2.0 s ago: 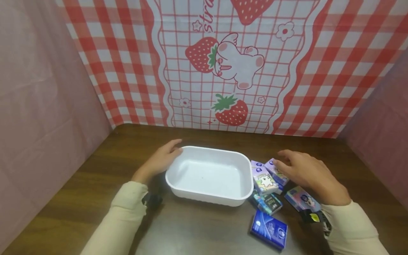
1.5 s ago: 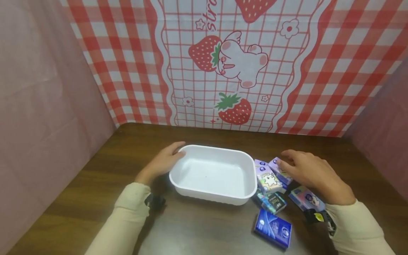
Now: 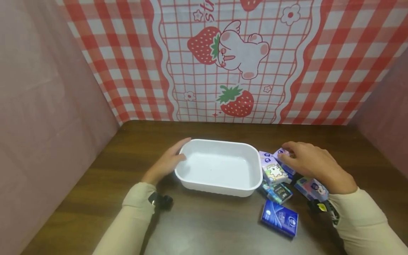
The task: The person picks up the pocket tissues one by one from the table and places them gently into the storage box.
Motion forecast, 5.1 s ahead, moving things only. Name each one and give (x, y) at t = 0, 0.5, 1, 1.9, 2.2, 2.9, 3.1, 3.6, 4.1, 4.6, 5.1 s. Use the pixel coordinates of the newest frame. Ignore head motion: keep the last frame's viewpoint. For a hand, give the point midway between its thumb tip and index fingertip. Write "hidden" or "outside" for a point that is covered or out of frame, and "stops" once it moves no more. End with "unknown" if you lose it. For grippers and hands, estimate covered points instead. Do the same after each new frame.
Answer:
lilac tissue pack with yellow cartoon: (284, 161) (285, 158) (285, 158) (284, 156) (283, 155) (281, 151) (280, 150) (281, 148) (280, 148) (279, 148) (275, 147)
right hand: (281, 152) (279, 156) (279, 158) (278, 157) (278, 155) (278, 149) (278, 148) (279, 147) (278, 146) (276, 145) (273, 146)

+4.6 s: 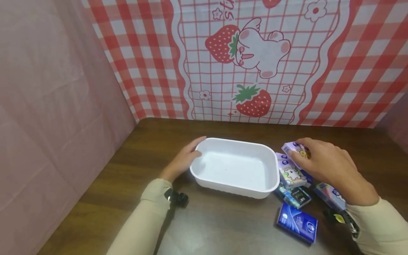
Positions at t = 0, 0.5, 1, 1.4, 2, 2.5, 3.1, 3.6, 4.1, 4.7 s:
lilac tissue pack with yellow cartoon: (298, 150) (295, 150) (291, 149) (290, 151) (288, 151) (284, 153) (280, 154) (277, 156) (273, 159) (271, 159)
right hand: (295, 147) (292, 148) (288, 146) (285, 146) (283, 148) (279, 150) (276, 151) (273, 153) (269, 156) (266, 156)

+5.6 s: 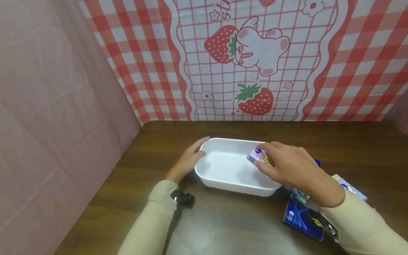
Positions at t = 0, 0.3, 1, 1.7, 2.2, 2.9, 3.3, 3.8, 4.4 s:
lilac tissue pack with yellow cartoon: (261, 158) (256, 162) (251, 160) (246, 159) (235, 159) (227, 161) (222, 161) (219, 162) (222, 164)
right hand: (258, 156) (253, 159) (246, 156) (241, 156) (233, 156) (225, 159) (221, 160) (219, 161) (219, 163)

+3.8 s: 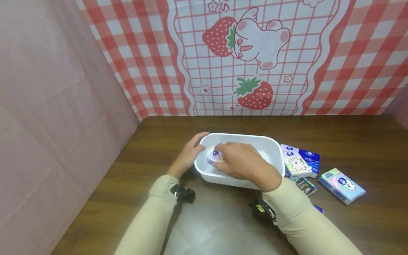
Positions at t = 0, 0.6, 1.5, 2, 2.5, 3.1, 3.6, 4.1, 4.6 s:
lilac tissue pack with yellow cartoon: (217, 157) (219, 160) (217, 166) (220, 169) stops
right hand: (218, 157) (218, 158) (218, 160) (218, 160) (217, 157) (228, 161) (235, 162) (245, 162) (254, 161)

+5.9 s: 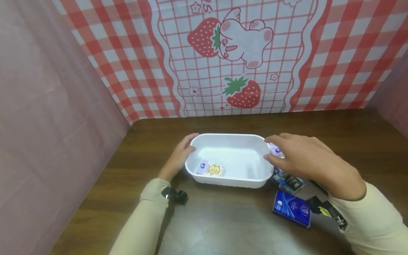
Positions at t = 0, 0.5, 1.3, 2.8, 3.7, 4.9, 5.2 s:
right hand: (268, 150) (276, 153) (272, 156) stops

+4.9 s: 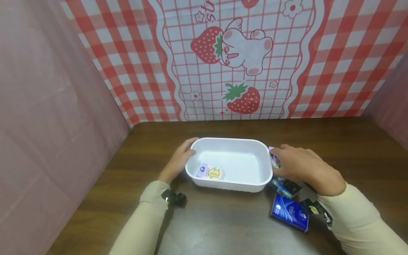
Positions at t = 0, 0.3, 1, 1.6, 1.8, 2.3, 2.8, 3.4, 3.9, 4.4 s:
lilac tissue pack with white cartoon: (275, 159) (276, 159) (277, 158) (277, 156) (277, 156) (278, 154) (278, 153) (278, 151) (277, 149) (274, 149)
right hand: (270, 163) (270, 163) (273, 161) (274, 158) (275, 157) (276, 155) (277, 153) (277, 149) (275, 147) (273, 147)

